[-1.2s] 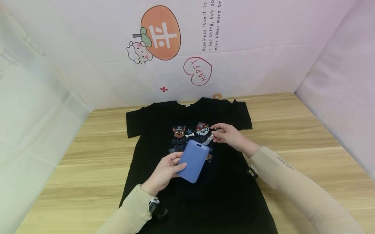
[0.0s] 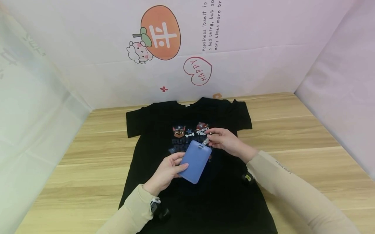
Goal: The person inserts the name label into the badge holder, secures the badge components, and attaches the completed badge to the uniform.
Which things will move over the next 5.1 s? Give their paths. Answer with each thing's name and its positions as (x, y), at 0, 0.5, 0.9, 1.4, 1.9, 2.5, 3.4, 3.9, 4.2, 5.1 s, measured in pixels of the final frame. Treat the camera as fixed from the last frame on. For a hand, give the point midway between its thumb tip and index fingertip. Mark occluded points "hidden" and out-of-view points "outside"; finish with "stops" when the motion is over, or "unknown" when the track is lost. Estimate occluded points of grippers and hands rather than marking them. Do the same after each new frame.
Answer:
blue badge holder: (195, 162) (195, 162) (194, 168) (194, 169) (195, 169) (199, 170) (193, 178) (195, 183) stops
badge clip with safety pin: (206, 141) (205, 142) (200, 146) (198, 149) (197, 149) (199, 146) (199, 147) (202, 151) (203, 150) (205, 152)
left hand: (193, 160) (194, 161) (196, 160) (197, 158) (198, 154) (204, 153) (205, 156) (206, 160) stops
right hand: (211, 134) (209, 134) (204, 137) (201, 141) (200, 141) (200, 136) (200, 140) (200, 144) (203, 142) (211, 150)

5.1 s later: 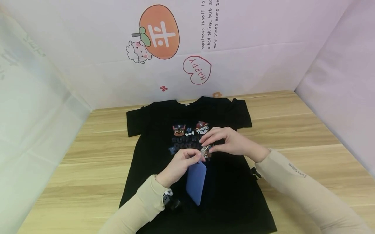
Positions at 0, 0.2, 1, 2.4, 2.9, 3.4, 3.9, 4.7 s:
blue badge holder: (196, 182) (197, 183) (204, 162) (202, 168) (202, 170) stops
badge clip with safety pin: (204, 151) (204, 151) (207, 146) (204, 143) stops
left hand: (207, 157) (208, 158) (202, 149) (206, 148) (204, 139) (205, 139) (203, 141) (204, 137)
right hand: (210, 148) (209, 150) (210, 144) (214, 141) (214, 141) (213, 142) stops

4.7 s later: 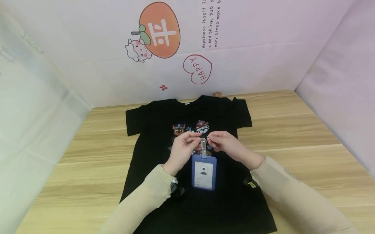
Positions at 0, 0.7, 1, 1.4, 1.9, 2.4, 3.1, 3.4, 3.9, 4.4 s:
blue badge holder: (204, 172) (209, 167) (210, 165) (211, 162) (214, 157) (214, 158) (214, 158) (215, 158) (217, 157) (218, 157)
badge clip with safety pin: (203, 144) (210, 139) (212, 138) (212, 136) (214, 133) (215, 135) (216, 135) (216, 135) stops
left hand: (205, 137) (211, 133) (213, 132) (213, 130) (216, 129) (217, 130) (218, 131) (219, 130) stops
right hand: (212, 140) (225, 123) (226, 124) (225, 126) (226, 128) (226, 129) (227, 126) (227, 125) (230, 124) (230, 125)

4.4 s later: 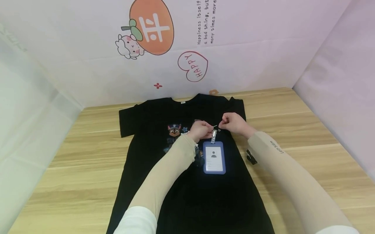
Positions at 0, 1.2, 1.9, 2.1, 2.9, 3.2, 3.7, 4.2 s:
blue badge holder: (214, 158) (215, 157) (215, 157) (216, 156) (224, 156) (229, 155) stops

